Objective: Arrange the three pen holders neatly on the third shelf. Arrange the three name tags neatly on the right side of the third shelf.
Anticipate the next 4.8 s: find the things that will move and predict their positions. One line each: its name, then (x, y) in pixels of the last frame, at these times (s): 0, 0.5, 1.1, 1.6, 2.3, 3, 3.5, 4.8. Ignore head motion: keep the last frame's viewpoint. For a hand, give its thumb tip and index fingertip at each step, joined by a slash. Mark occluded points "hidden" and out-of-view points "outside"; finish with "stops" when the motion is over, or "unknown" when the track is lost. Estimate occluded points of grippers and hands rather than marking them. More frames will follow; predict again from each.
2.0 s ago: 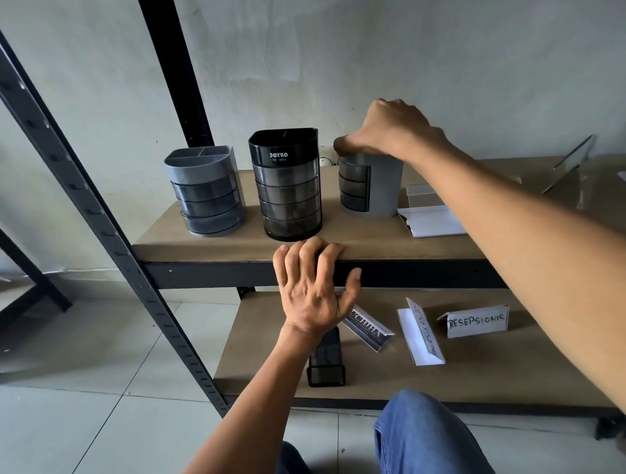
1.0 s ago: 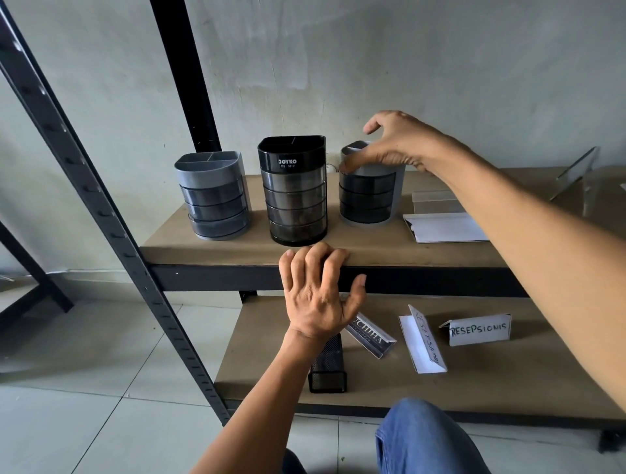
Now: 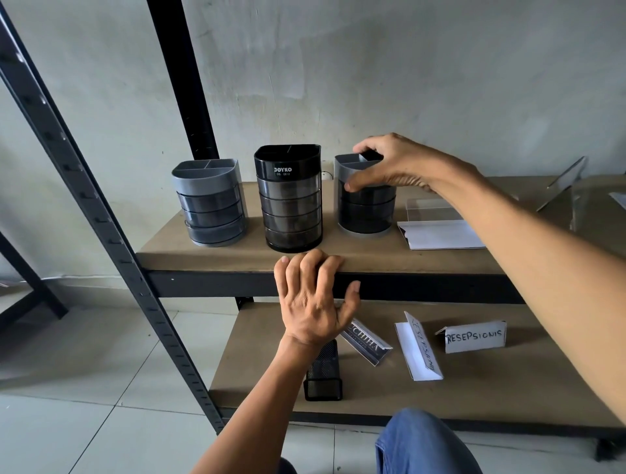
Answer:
ALEXANDER acrylic name tag: (447, 225) (447, 225) (447, 225) (447, 225) (447, 225) (448, 224) (451, 207) (441, 204)
left hand: (352, 273)/(335, 257) (352, 273)/(335, 257) (351, 274)/(334, 257) (351, 274)/(334, 257) (417, 268)/(392, 258) (413, 272)/(390, 260) stops
right hand: (343, 184)/(349, 156) (334, 183)/(354, 161) (333, 181)/(351, 158) (345, 169)/(365, 128) (461, 203)/(451, 198) (425, 244)/(437, 193) (434, 217)/(427, 188) (424, 201)/(423, 181)

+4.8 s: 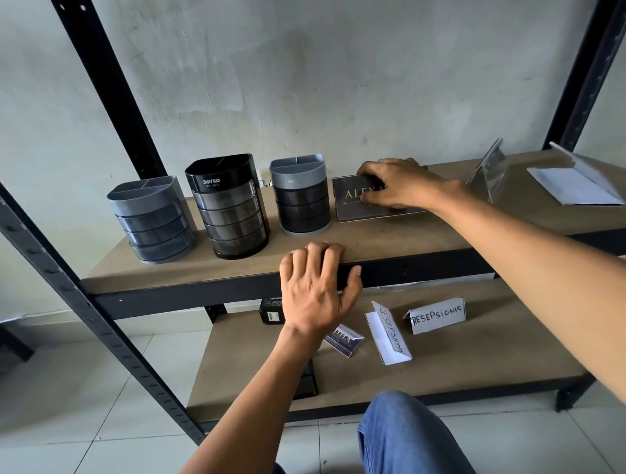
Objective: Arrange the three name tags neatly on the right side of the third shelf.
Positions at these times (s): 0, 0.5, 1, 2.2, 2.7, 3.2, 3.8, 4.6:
KAWASAKI acrylic name tag: (577, 180) (577, 180) (577, 180) (577, 180) (577, 180) (577, 180) (602, 174) (596, 176)
left hand: (351, 260)/(331, 254) (356, 263)/(331, 257) (357, 261)/(330, 257) (416, 235)/(405, 249) (449, 232)/(443, 243) (469, 229)/(449, 241) (516, 223)/(492, 235) (522, 223)/(493, 237)
right hand: (360, 195)/(358, 176) (374, 190)/(382, 154) (472, 149)/(486, 154) (511, 164)/(498, 166) (510, 163)/(477, 157) (509, 163)/(475, 150) (568, 142)/(586, 158) (578, 158)/(602, 180)

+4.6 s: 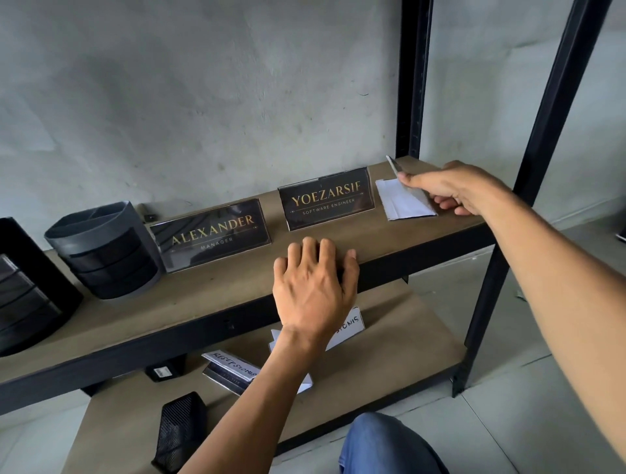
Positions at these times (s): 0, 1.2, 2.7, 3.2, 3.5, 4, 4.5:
KAWASAKI acrylic name tag: (406, 193) (396, 190) (418, 178) (404, 189) (401, 190) (412, 191) (427, 189)
right hand: (396, 174)/(426, 190) (377, 200)/(420, 179) (434, 184)/(428, 175) (439, 163)/(416, 144) (405, 178)/(383, 177) (401, 174)/(391, 169) (402, 170)/(397, 161)

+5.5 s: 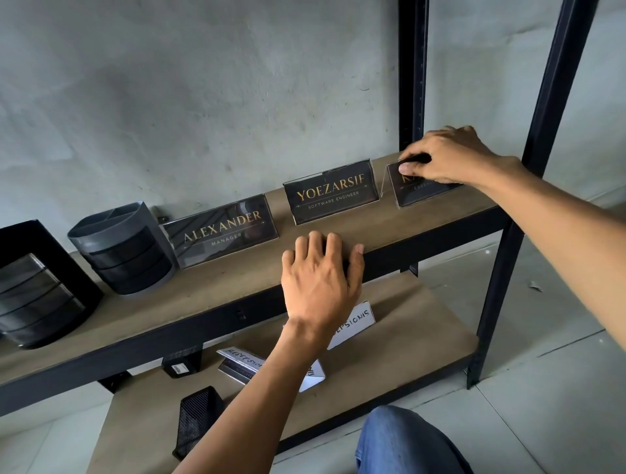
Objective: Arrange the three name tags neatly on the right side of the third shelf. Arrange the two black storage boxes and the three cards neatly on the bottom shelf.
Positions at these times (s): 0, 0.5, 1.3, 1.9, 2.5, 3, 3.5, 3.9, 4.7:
black mesh storage box: (199, 420) (199, 420) (199, 420) (199, 420) (199, 420) (199, 420) (194, 426) (197, 415) (194, 402)
left hand: (353, 244)/(332, 259) (352, 245)/(331, 258) (239, 306)/(225, 300) (81, 382)/(67, 362) (93, 395)/(60, 359) (135, 453)/(124, 418) outside/(174, 435) outside/(180, 437) outside/(180, 431)
right hand: (398, 165)/(397, 156) (394, 158)/(395, 140) (284, 252)/(289, 234) (155, 310)/(162, 309) (145, 319)/(165, 300) (165, 435)/(157, 408) (183, 441)/(192, 425) (180, 399)/(190, 397) (178, 361)/(193, 357)

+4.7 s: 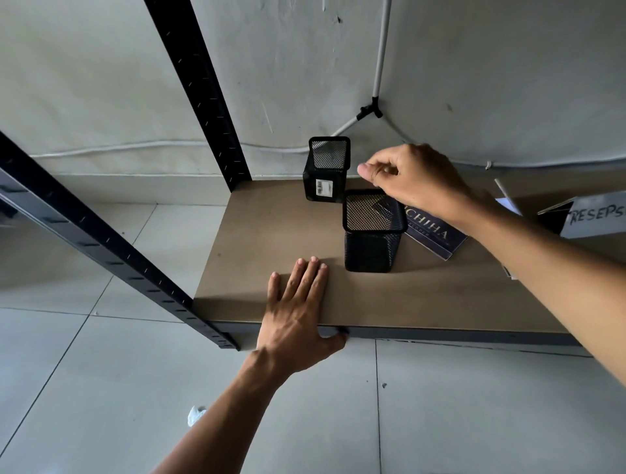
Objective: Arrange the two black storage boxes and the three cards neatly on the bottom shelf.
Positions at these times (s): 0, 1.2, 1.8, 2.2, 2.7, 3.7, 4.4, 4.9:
black mesh storage box: (327, 170) (317, 186) (314, 201) stops
left hand: (348, 329)/(323, 263) (347, 331)/(322, 266) (356, 329)/(321, 267) (395, 327)/(355, 264) (393, 312)/(355, 289) stops
right hand: (359, 164)/(370, 172) (306, 174)/(299, 150) (302, 193)/(308, 179) (402, 156)/(406, 159) (443, 194)/(445, 211) (420, 210)/(436, 220) (437, 220)/(453, 228) (465, 242)/(462, 254)

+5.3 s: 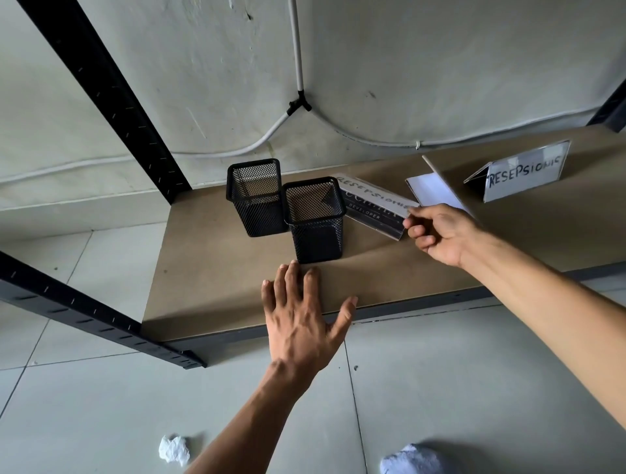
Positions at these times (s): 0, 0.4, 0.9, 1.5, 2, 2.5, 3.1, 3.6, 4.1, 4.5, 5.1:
left hand: (349, 294)/(312, 277) (349, 295)/(312, 278) (349, 295)/(312, 276) (349, 295)/(311, 276) (350, 294)/(314, 269) (350, 294)/(313, 271) (349, 295)/(312, 273) (350, 297)/(312, 284) (350, 296)/(314, 287) (413, 293)/(384, 282) (459, 281)/(427, 277)
right hand: (407, 213)/(405, 214) (412, 210)/(412, 217) (398, 204)/(409, 201) (404, 196)/(378, 179) (401, 195)/(378, 176) (323, 251)/(338, 217) (325, 250)/(330, 214) (401, 192)/(372, 170) (462, 146)/(448, 146) (502, 204)/(498, 211) (530, 186)/(530, 169)

